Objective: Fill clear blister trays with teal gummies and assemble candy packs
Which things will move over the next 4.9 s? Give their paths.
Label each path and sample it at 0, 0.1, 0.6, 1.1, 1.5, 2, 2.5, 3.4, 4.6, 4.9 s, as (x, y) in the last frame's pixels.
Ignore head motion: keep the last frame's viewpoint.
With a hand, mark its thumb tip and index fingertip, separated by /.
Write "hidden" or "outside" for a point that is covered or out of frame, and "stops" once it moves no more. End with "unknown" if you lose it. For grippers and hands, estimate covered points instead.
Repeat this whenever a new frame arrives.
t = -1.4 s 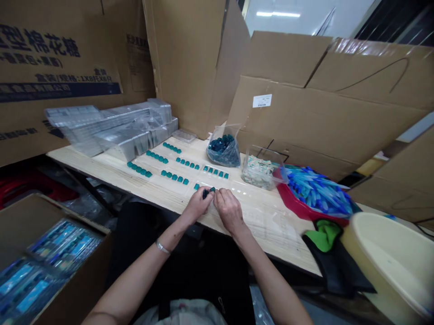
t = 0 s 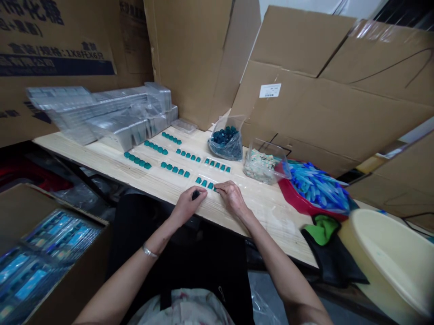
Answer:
teal gummy: hidden hidden (209, 189) (223, 189) (225, 190) (228, 190) (224, 189) hidden (226, 190) (226, 190)
teal gummy: hidden hidden hidden hidden hidden hidden hidden (228, 189) (237, 197) (237, 198)
handful of teal gummies: (195, 194) (193, 191) (204, 197) (207, 190) (212, 193) (206, 197) (204, 196) (213, 191) (221, 199) (219, 205)
left hand: (206, 192)/(206, 191) (202, 185)/(206, 188) (210, 181)/(214, 186) (219, 188)/(220, 187) (220, 191)/(223, 188) (214, 196)/(216, 196) (210, 182)/(216, 187) (226, 189)/(226, 187) (229, 200)/(231, 198) (226, 207)/(227, 206)
right hand: (216, 189)/(212, 186) (216, 190)/(212, 187) (211, 191)/(208, 187) (226, 190)/(224, 186) (226, 194)/(225, 188) (229, 190)/(225, 189) (223, 192)/(220, 190) (235, 191)/(232, 185) (242, 197)/(239, 194) (241, 200)/(237, 198)

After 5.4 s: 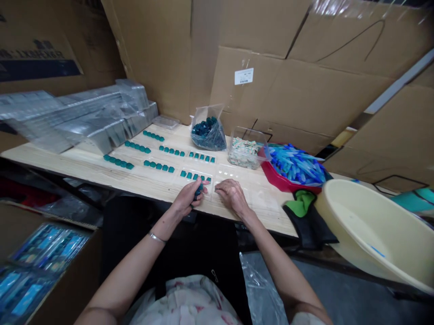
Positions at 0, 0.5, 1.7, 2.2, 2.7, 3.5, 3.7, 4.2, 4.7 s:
teal gummy: hidden (206, 184) (214, 190) (212, 188) (222, 175) (220, 169) stops
handful of teal gummies: (199, 190) (201, 193) (201, 190) (197, 204) (195, 201) (194, 201) (195, 197) (195, 192) (201, 193)
left hand: (202, 179)/(209, 184) (207, 178)/(213, 185) (214, 192)/(209, 191) (210, 186)/(208, 190) (209, 183)/(209, 184) (206, 183)/(208, 183) (207, 182)/(208, 181) (198, 178)/(202, 177) (204, 174)/(213, 175)
right hand: (217, 190)/(215, 188) (212, 184)/(209, 181) (216, 188)/(218, 183) (217, 186)/(215, 184) (224, 178)/(221, 175) unknown

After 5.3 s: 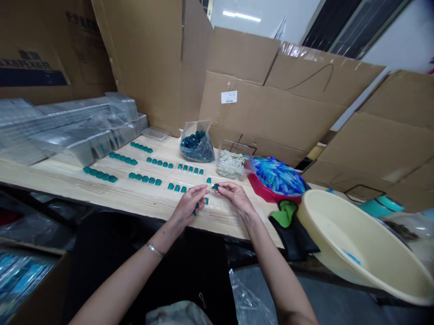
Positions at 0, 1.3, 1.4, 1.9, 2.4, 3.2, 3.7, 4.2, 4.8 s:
teal gummy: hidden hidden hidden hidden (189, 200) (207, 189) (209, 191) (212, 199) (220, 181)
handful of teal gummies: (197, 208) hidden hidden (187, 204) (190, 200) (195, 193) (198, 194) (196, 195) (193, 197)
left hand: (207, 191)/(207, 187) (207, 197)/(205, 196) (205, 194)/(204, 195) (197, 188)/(198, 189) (188, 185)/(192, 185) (204, 191)/(207, 189) (206, 192)/(208, 187) (209, 199)/(213, 195) (205, 194)/(205, 192)
right hand: (219, 189)/(218, 185) (219, 182)/(212, 182) (219, 182)/(211, 181) (216, 182)/(210, 181) (192, 203)/(189, 197) (211, 192)/(205, 187) (213, 192)/(207, 189) (216, 196)/(216, 196) (222, 182)/(219, 180)

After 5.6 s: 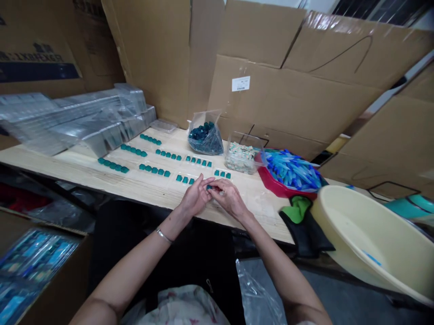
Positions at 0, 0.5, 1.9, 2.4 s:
teal gummy: (210, 187) (216, 184) (232, 183) (235, 177)
left hand: (203, 174)/(215, 180) (218, 188)/(215, 182) (219, 192)/(219, 185) (218, 201)/(222, 200)
right hand: (211, 190)/(208, 186) (220, 186)/(217, 185) (235, 186)/(234, 182) (236, 177)/(233, 177)

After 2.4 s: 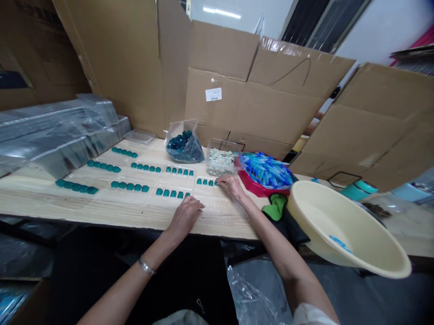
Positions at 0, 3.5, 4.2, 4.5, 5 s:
right hand: (218, 183)/(214, 183) (222, 185)/(220, 186) (223, 187)/(218, 186) (229, 182)/(224, 181) (246, 176)/(242, 173)

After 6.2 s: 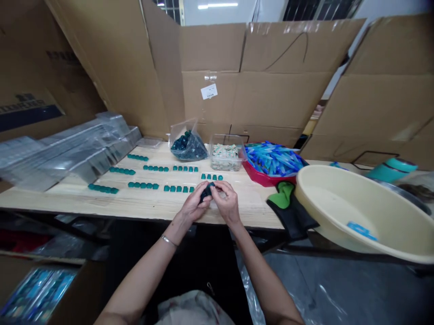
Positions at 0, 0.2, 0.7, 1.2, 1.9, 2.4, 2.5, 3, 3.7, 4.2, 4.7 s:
teal gummy: (212, 184) (218, 182) (228, 180) (222, 178) (224, 175) (222, 174) (224, 174) (227, 176) (223, 176) stops
handful of teal gummies: (205, 192) (205, 194) (196, 205) (193, 205) (189, 204) (189, 206) (189, 205) (191, 206) (191, 206) (190, 205) (198, 202)
left hand: (209, 184)/(210, 183) (207, 186)/(208, 186) (198, 196)/(198, 196) (195, 195)/(195, 196) (191, 196)/(192, 196) (190, 197)/(192, 197) (191, 197)/(192, 197) (193, 197)/(194, 198) (193, 198)/(195, 199) (192, 195)/(194, 197) (199, 192)/(201, 192)
right hand: (213, 188)/(212, 184) (219, 185)/(219, 179) (233, 177)/(231, 176) (224, 182)/(222, 181) (229, 177)/(230, 176) (230, 177)/(230, 174) (230, 178)/(231, 173) (235, 179)/(228, 179) (226, 177)/(223, 177) (224, 180)/(222, 178) (204, 196)/(203, 191)

